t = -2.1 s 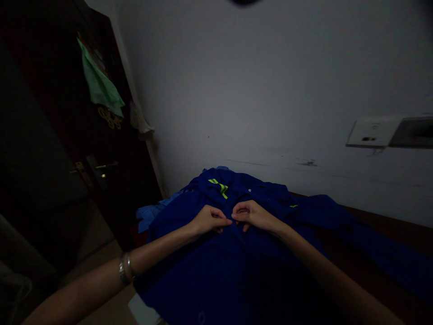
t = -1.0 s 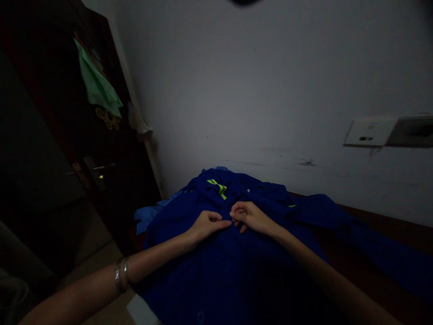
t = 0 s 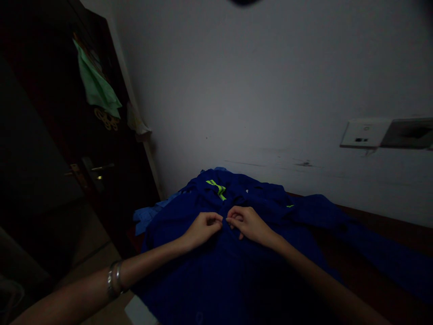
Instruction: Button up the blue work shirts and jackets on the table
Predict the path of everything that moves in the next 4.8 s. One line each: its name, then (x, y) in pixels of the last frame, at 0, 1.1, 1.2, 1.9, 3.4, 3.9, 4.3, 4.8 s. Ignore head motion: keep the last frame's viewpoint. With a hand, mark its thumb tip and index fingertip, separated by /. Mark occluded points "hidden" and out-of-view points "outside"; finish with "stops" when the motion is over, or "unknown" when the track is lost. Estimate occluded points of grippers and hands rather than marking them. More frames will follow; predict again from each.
left hand: (224, 226)/(225, 226) (229, 222)/(231, 218) (230, 221)/(231, 217) (226, 219)/(227, 220) (227, 222)/(228, 226) (228, 219)/(231, 222) (227, 218)/(230, 222) (222, 219)/(224, 221)
right hand: (227, 220)/(227, 222) (229, 219)/(230, 220) (228, 218)/(230, 219) (229, 216)/(231, 218) (234, 224)/(231, 221) (236, 220)/(235, 221) (235, 217)/(235, 218) (247, 214)/(248, 216)

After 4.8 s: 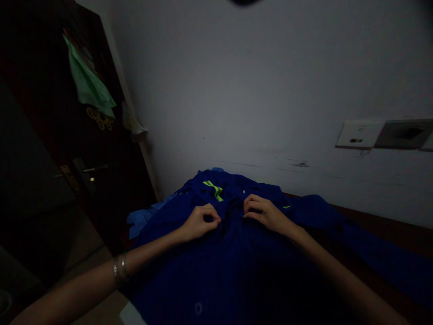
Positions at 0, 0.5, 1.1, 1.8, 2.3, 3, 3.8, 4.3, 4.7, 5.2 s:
left hand: (219, 221)/(221, 224) (216, 210)/(217, 213) (219, 217)/(219, 211) (228, 244)/(227, 244) (227, 209)/(225, 210) (235, 217)/(236, 220) (234, 228)/(232, 227) (239, 230)/(234, 226) (241, 229)/(237, 229) (239, 230)/(236, 229)
right hand: (244, 216)/(245, 218) (245, 215)/(237, 208) (240, 216)/(233, 216) (252, 205)/(248, 206) (262, 201)/(255, 196) (240, 220)/(237, 215) (241, 221)/(240, 219) stops

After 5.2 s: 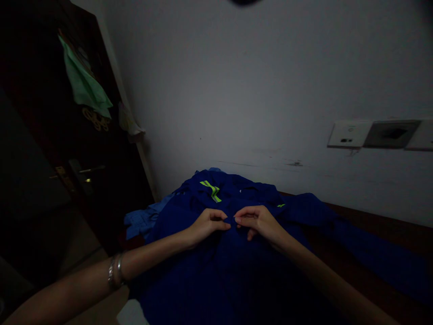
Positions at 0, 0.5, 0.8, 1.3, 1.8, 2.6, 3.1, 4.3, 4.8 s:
left hand: (233, 227)/(231, 227) (231, 228)/(227, 227) (226, 220)/(229, 221) (231, 225)/(232, 221) (228, 225)/(236, 219) (223, 222)/(229, 214) (228, 224)/(229, 225) (220, 204)/(218, 205) (202, 185)/(201, 187)
right hand: (234, 220)/(234, 220) (234, 220)/(231, 222) (236, 220)/(232, 221) (233, 222)/(231, 222) (231, 221)/(236, 222) (231, 224)/(236, 224) (232, 223)/(231, 217) (245, 217)/(241, 218) (262, 200)/(259, 201)

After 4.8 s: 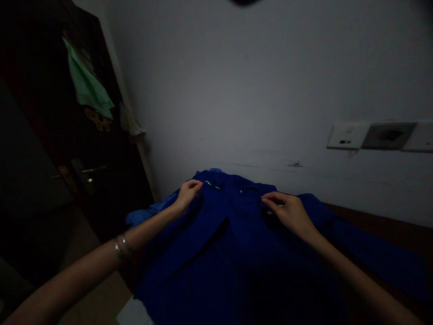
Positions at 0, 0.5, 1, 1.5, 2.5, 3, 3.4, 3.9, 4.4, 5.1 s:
dark blue work jacket with reflective stripes: (229, 242) (232, 242) (237, 247) (235, 247) (232, 249) stops
left hand: (204, 185)/(203, 187) (229, 202)/(226, 205) (240, 215)/(237, 213) (238, 226)/(232, 213) (233, 217)/(225, 210) (240, 223)/(233, 225) (238, 226)/(233, 228) (235, 227)/(231, 229) (225, 217)/(229, 220) (232, 217)/(236, 218)
right hand: (264, 200)/(260, 201) (266, 196)/(261, 197) (270, 196)/(266, 196) (265, 198)/(259, 191) (235, 217)/(236, 217) (237, 218)/(238, 220) (235, 220)/(236, 222) (235, 222)/(235, 224) (237, 218)/(235, 219) (236, 225)/(234, 216)

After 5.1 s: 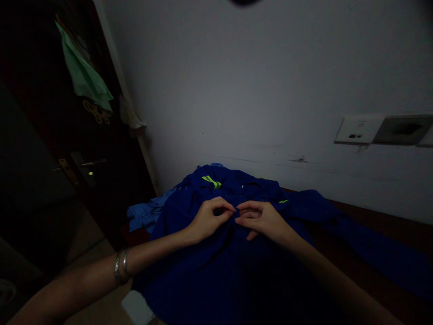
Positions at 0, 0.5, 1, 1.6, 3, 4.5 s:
dark blue work jacket with reflective stripes: (232, 242) (232, 242) (232, 242) (232, 243) (236, 219) (228, 207)
left hand: (232, 213)/(237, 214) (233, 212)/(234, 213) (235, 215)/(236, 217) (224, 229)/(225, 230) (231, 170)/(231, 161) (222, 94)/(226, 89)
right hand: (237, 221)/(235, 211) (238, 216)/(242, 212) (238, 216)/(241, 212) (253, 220)/(252, 217) (255, 166)/(255, 164) (264, 130)/(273, 105)

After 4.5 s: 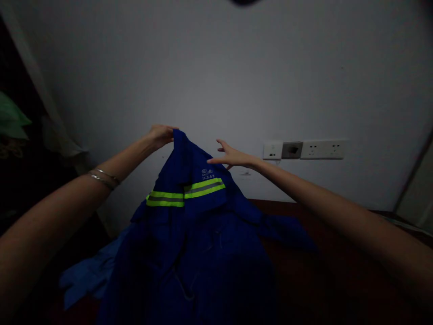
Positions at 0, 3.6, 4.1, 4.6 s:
dark blue work jacket with reflective stripes: (193, 237) (158, 251) (157, 258) (152, 267)
left hand: (176, 133)/(179, 130) (153, 248)/(161, 235) (159, 243)/(164, 217) (207, 258)/(207, 227)
right hand: (211, 165)/(217, 142) (193, 215)/(196, 212) (206, 228)/(207, 228) (245, 223)/(246, 227)

